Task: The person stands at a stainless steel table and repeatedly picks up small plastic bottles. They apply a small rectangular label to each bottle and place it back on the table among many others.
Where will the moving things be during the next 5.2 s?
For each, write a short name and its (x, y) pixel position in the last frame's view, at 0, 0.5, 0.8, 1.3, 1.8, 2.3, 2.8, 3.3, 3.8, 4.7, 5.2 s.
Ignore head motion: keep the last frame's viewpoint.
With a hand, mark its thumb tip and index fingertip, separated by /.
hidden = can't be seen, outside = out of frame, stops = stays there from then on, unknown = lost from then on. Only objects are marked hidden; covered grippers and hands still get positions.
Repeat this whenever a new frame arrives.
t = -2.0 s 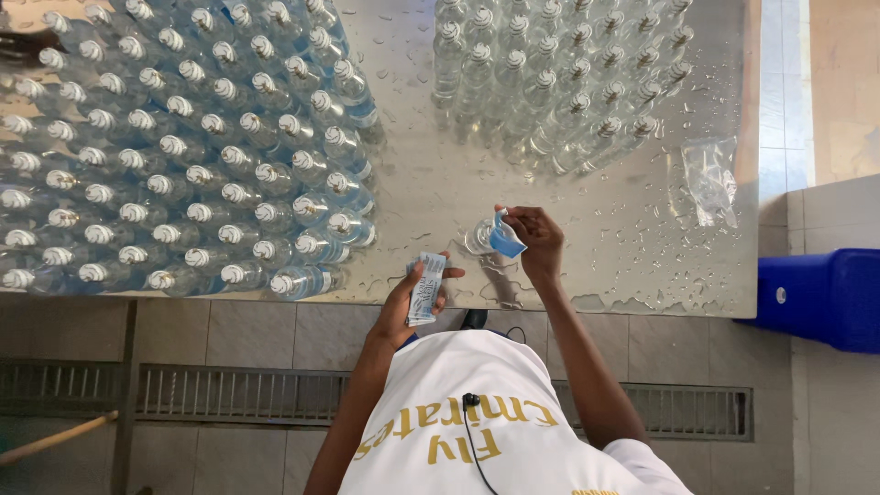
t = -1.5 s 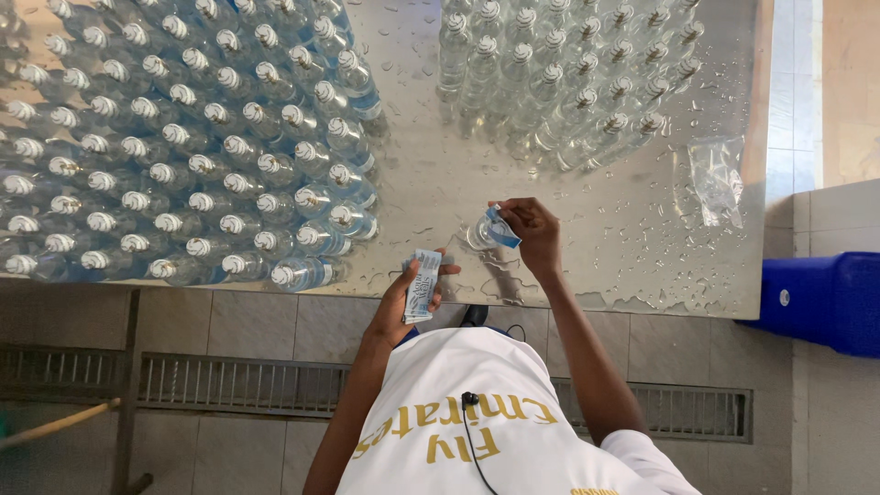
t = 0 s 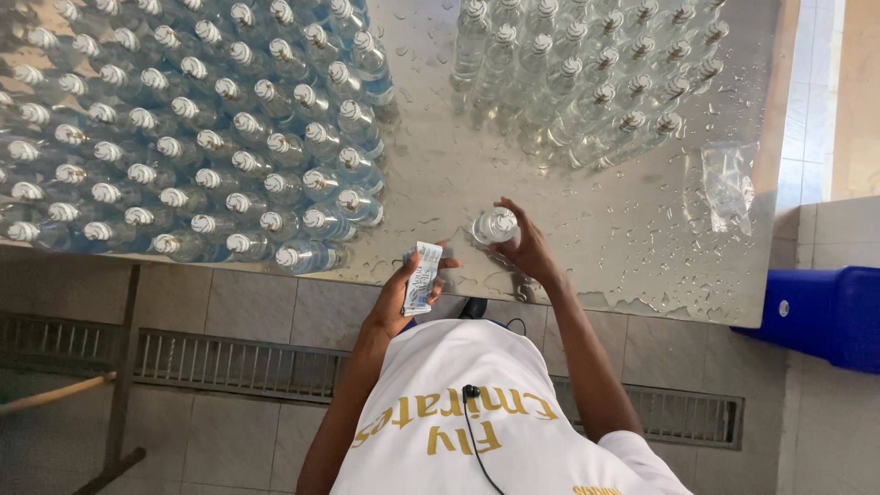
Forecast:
stack of blue and white labels: (422, 278) (417, 283) (415, 287) (394, 292) (374, 304) (414, 288) (422, 284) (432, 296) (422, 302) (419, 283) (428, 277)
clear water bottle with white cap: (495, 227) (492, 226) (491, 226) (470, 199) (385, 99) stops
clear water bottle with white cap: (609, 138) (609, 138) (609, 138) (609, 138) (609, 138) (609, 137) (504, 214) (482, 225) stops
blue sleeve label: (492, 230) (488, 230) (486, 230) (465, 204) (389, 116) stops
blue sleeve label: hidden hidden hidden hidden hidden hidden hidden hidden (436, 285) (487, 221) (482, 212)
left hand: (415, 253)/(444, 244) (410, 259)/(438, 248) (407, 262)/(435, 253) (384, 270)/(412, 258) (362, 282)/(392, 267) (409, 263)/(436, 254) (412, 258)/(443, 251) (434, 275)/(456, 286) (426, 270)/(453, 290) (416, 258)/(442, 252) (427, 252)/(453, 248)
right hand: (484, 246)/(502, 194) (483, 247)/(498, 201) (482, 245)/(496, 202) (456, 215)/(480, 178) (384, 128)/(408, 80) (581, 140)/(629, 142) (483, 219)/(524, 202) (439, 293)/(450, 253) (446, 279)/(443, 264) (506, 216)/(497, 205) (486, 239)/(496, 196)

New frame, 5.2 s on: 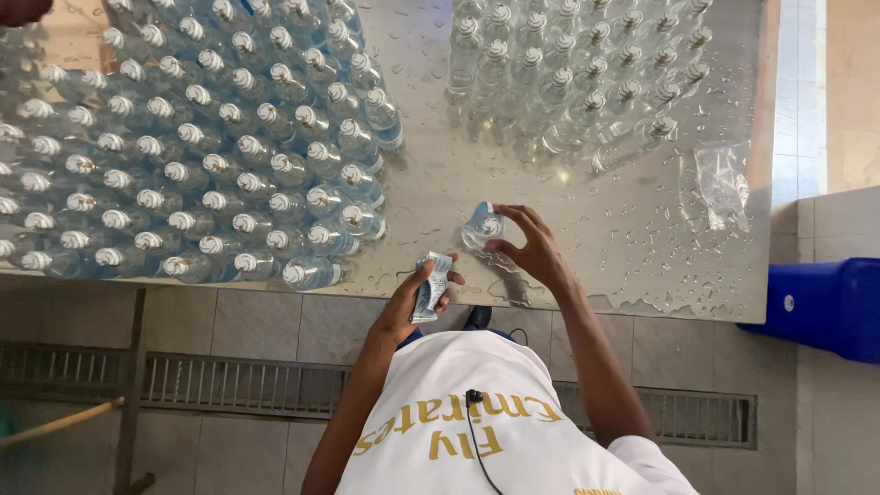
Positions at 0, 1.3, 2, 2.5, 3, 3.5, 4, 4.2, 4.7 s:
stack of blue and white labels: (432, 286) (402, 297) (400, 292) (386, 297) (396, 300) (470, 291) (492, 304) (495, 311) (466, 304)
clear water bottle with white cap: (481, 231) (478, 232) (478, 232) (404, 169) (387, 167) stops
clear water bottle with white cap: (635, 144) (635, 144) (635, 144) (635, 144) (635, 144) (564, 194) (511, 226) stops
blue sleeve label: (481, 220) (474, 235) (472, 236) (407, 178) (391, 177) stops
left hand: (429, 262)/(455, 257) (395, 274)/(422, 265) (394, 269)/(421, 261) (379, 273)/(406, 266) (390, 275)/(415, 268) (462, 267)/(488, 259) (495, 282)/(514, 286) (505, 296)/(516, 296) (474, 273)/(489, 292)
right hand: (487, 246)/(494, 204) (466, 252)/(484, 204) (461, 254)/(487, 205) (390, 192)/(408, 147) (572, 170)/(631, 160) (534, 203)/(572, 187) (524, 264)/(532, 245) (511, 301)/(511, 276) (495, 280)/(491, 271)

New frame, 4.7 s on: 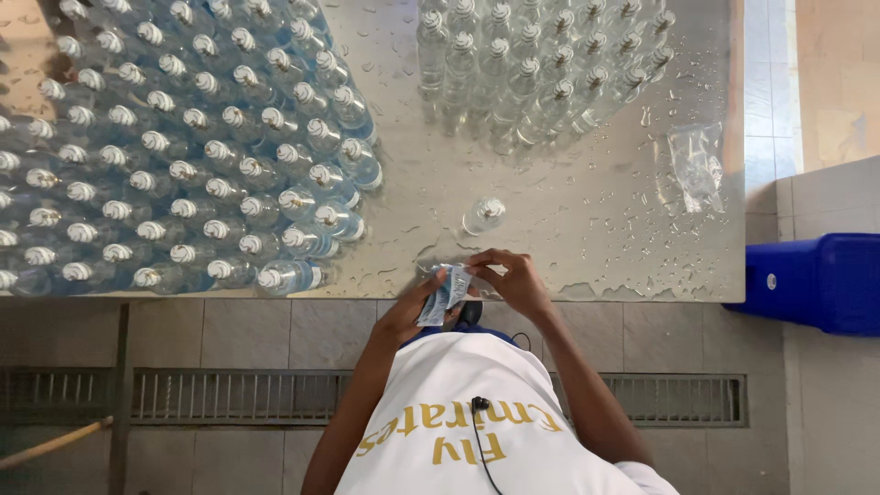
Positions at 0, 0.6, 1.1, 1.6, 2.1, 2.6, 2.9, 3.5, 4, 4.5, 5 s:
stack of blue and white labels: (443, 296) (432, 266) (445, 255) (465, 247) (439, 254) (425, 278) (418, 280) (393, 291) (389, 294) (430, 265) (467, 272)
clear water bottle with white cap: (484, 216) (484, 216) (484, 216) (484, 216) (485, 216) (480, 219) (480, 218) (403, 205) (367, 203) stops
clear water bottle with white cap: (546, 113) (546, 113) (546, 113) (546, 113) (546, 113) (546, 113) (546, 113) (546, 113) (546, 113) (532, 129) (502, 208)
blue sleeve label: (457, 282) (466, 237) (494, 216) (491, 209) (481, 220) (476, 223) (476, 224) (405, 212) (375, 210) stops
left hand: (448, 264)/(466, 282) (428, 240)/(454, 250) (425, 229)/(459, 212) (452, 226)/(471, 211) (419, 229)/(443, 212) (402, 256)/(426, 238) (393, 258)/(419, 238) (367, 271)/(394, 252) (363, 272)/(389, 256) (409, 241)/(437, 228) (462, 244)/(490, 253)
right hand: (472, 271)/(467, 261) (490, 230)/(487, 222) (507, 200)/(505, 194) (505, 223)/(515, 186) (486, 234)/(493, 180) (474, 237)/(476, 193) (470, 240)/(475, 195) (397, 228)/(403, 184) (509, 157)/(542, 135) (506, 146)/(542, 133) (503, 237)/(531, 211)

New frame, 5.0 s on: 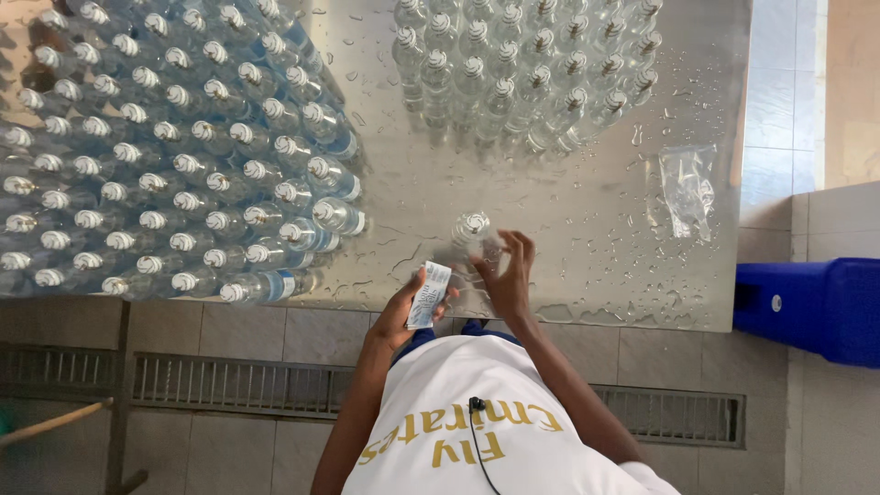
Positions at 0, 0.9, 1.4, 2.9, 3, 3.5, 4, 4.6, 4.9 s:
stack of blue and white labels: (428, 294) (432, 303) (417, 292) (402, 298) (400, 299) (395, 303) (386, 305) (348, 317) (309, 305)
clear water bottle with white cap: (472, 231) (472, 231) (472, 231) (464, 229) (465, 229) (464, 228) (464, 229) (371, 119) (336, 56)
blue sleeve label: hidden (443, 288) (462, 229) (462, 232) (462, 232) (460, 233) (458, 233) (372, 130) (339, 68)
left hand: (422, 267)/(454, 275) (425, 276)/(458, 286) (403, 263)/(440, 257) (388, 271)/(424, 266) (386, 272)/(422, 267) (379, 277)/(416, 270) (370, 279)/(408, 272) (327, 295)/(361, 280) (291, 283)/(305, 271)
right hand: (468, 259)/(500, 234) (458, 280)/(454, 269) (482, 216)/(480, 210) (457, 249)/(472, 199) (457, 249)/(472, 200) (449, 249)/(466, 210) (449, 246)/(471, 204) (360, 141)/(383, 102) (326, 85)/(350, 40)

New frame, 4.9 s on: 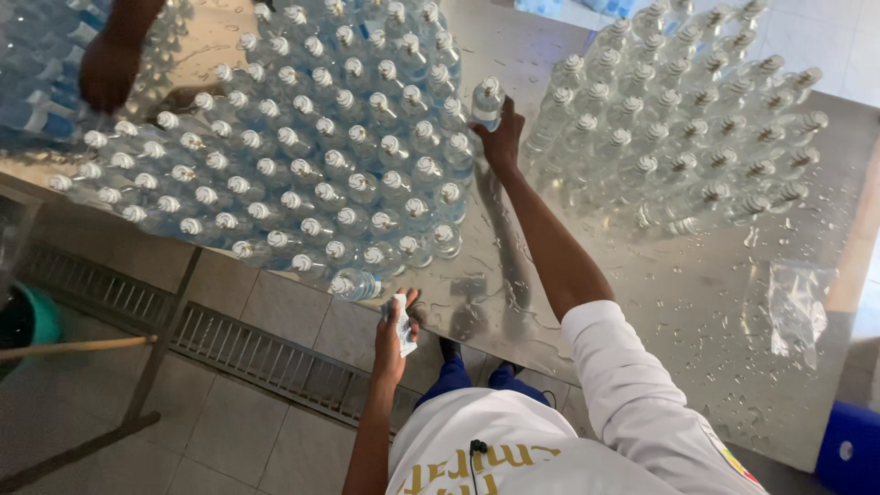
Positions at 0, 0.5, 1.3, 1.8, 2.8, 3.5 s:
stack of blue and white labels: (401, 325) (398, 306) (408, 317) (392, 316) (492, 337) (451, 360)
clear water bottle with white cap: (445, 239) (445, 239) (458, 220) (454, 215) hidden hidden
clear water bottle with white cap: (487, 103) (475, 88) (475, 88) (475, 88) hidden hidden
left hand: (395, 300)/(403, 290) (407, 290)/(410, 291) (410, 303)/(418, 300) (385, 295)/(394, 284) (501, 323)/(501, 307) (453, 342)/(450, 320)
right hand: (468, 125)/(502, 92) (445, 260)/(465, 223) (423, 261)/(481, 208) (416, 244)/(480, 196) (695, 239)/(742, 232) (529, 163)/(531, 140)

